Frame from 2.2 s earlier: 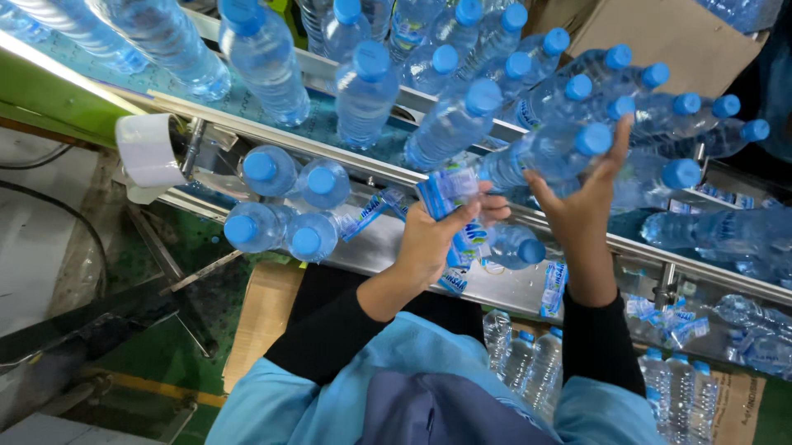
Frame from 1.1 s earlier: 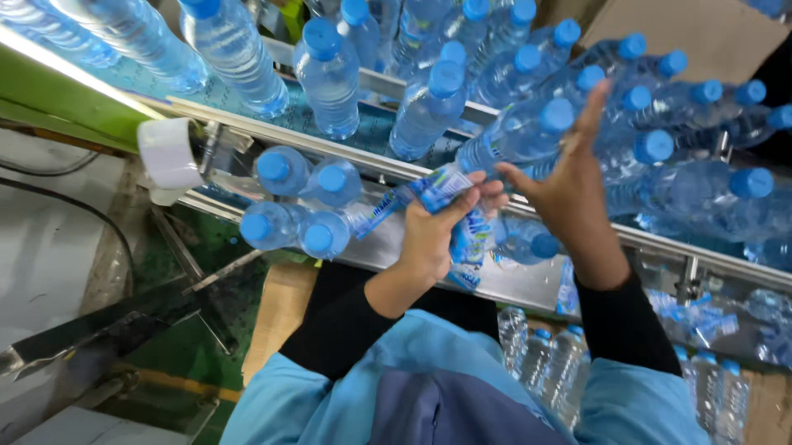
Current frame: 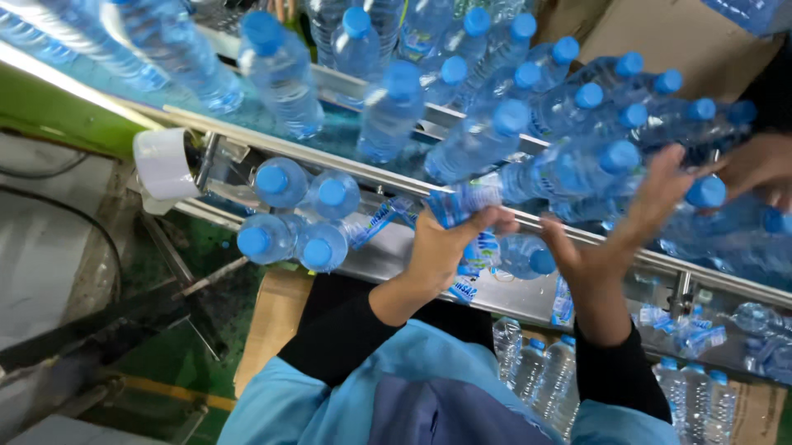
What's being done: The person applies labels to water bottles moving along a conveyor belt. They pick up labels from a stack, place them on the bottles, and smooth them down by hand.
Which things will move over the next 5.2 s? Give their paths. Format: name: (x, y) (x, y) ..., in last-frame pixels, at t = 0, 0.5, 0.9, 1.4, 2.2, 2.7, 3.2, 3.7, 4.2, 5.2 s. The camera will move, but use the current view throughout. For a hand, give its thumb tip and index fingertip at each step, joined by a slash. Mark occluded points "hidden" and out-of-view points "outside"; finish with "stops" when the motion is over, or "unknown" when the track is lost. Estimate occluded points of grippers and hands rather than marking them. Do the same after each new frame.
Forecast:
stack of blue bottle labels: (468, 222) (452, 218) (463, 221) (461, 227) (471, 222) (468, 222) (490, 226) (482, 225) (480, 221) (548, 243)
blue sleeve label: hidden (494, 81) (479, 162) hidden hidden hidden hidden hidden hidden hidden
blue sleeve label: hidden hidden hidden hidden (487, 208) (562, 135) (547, 186) hidden hidden hidden
blue sleeve label: hidden hidden hidden hidden hidden hidden hidden (560, 139) (635, 129) hidden
left hand: (495, 212)/(500, 206) (453, 193)/(477, 191) (490, 211)/(488, 199) (456, 197)/(488, 199) (508, 219)/(500, 207) (489, 204)/(497, 198) (525, 216)/(525, 206) (507, 198)/(514, 202) (498, 212)/(509, 196) (591, 243)/(590, 248)
right hand: (529, 213)/(629, 163) (494, 129)/(502, 119) (487, 196)/(584, 133) (504, 133)/(518, 120) (522, 218)/(532, 211) (575, 136)/(590, 118) (587, 193)/(720, 165) (575, 165)/(584, 172) (619, 159)/(629, 163) (638, 218)/(765, 221)

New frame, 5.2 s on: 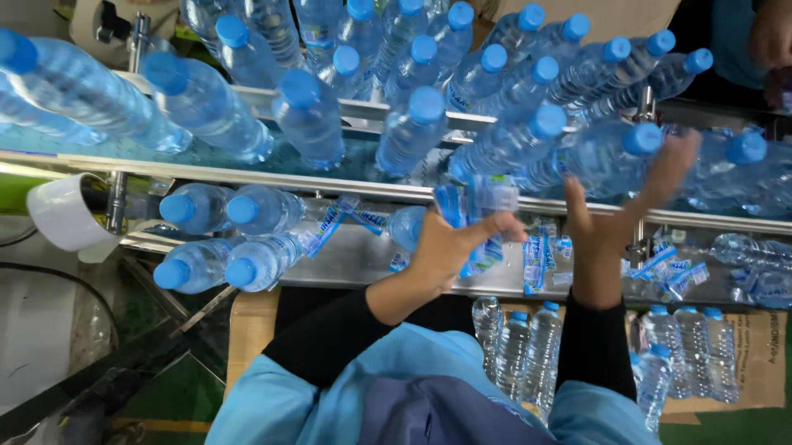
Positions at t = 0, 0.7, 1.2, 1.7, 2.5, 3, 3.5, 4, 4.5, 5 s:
stack of blue bottle labels: (470, 222) (453, 216) (455, 216) (419, 216) (447, 221) (460, 225) (442, 218) (460, 215) (466, 219) (443, 219)
blue sleeve label: (495, 198) (518, 121) hidden hidden hidden hidden hidden hidden hidden hidden
blue sleeve label: hidden hidden (461, 197) (473, 104) hidden hidden hidden hidden hidden hidden
blue sleeve label: hidden hidden hidden hidden hidden (469, 199) (524, 121) (503, 162) hidden hidden
blue sleeve label: hidden hidden hidden hidden hidden hidden hidden hidden (486, 197) (534, 107)
left hand: (508, 215)/(513, 219) (474, 203)/(483, 178) (481, 207)/(476, 200) (424, 194)/(446, 191) (464, 207)/(474, 181) (495, 217)/(482, 203) (453, 191)/(470, 192) (483, 208)/(489, 178) (491, 214)/(487, 205) (455, 201)/(474, 192)
right hand: (563, 178)/(674, 160) (518, 114)/(525, 100) (486, 221)/(504, 213) (468, 115)/(471, 106) (553, 160)/(646, 142) (492, 227)/(503, 198) (530, 146)/(538, 142) (527, 154)/(629, 105) (516, 227)/(521, 217) (534, 111)/(551, 102)

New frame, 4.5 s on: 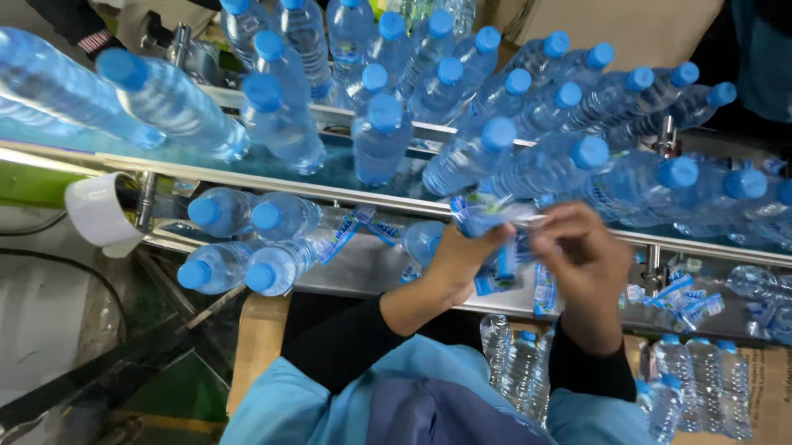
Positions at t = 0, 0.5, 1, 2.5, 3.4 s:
stack of blue bottle labels: (485, 237) (462, 236) (471, 241) (455, 233) (460, 236)
blue sleeve label: (507, 218) (561, 133) (542, 193) hidden hidden
blue sleeve label: hidden hidden hidden (551, 135) (606, 194)
left hand: (511, 235)/(507, 225) (476, 219)/(495, 212) (501, 233)/(494, 215) (463, 215)/(488, 211) (488, 231)/(479, 216)
right hand: (537, 250)/(543, 240) (562, 137)/(580, 130) (499, 250)/(533, 220) (575, 143)/(578, 144) (514, 246)/(525, 238)

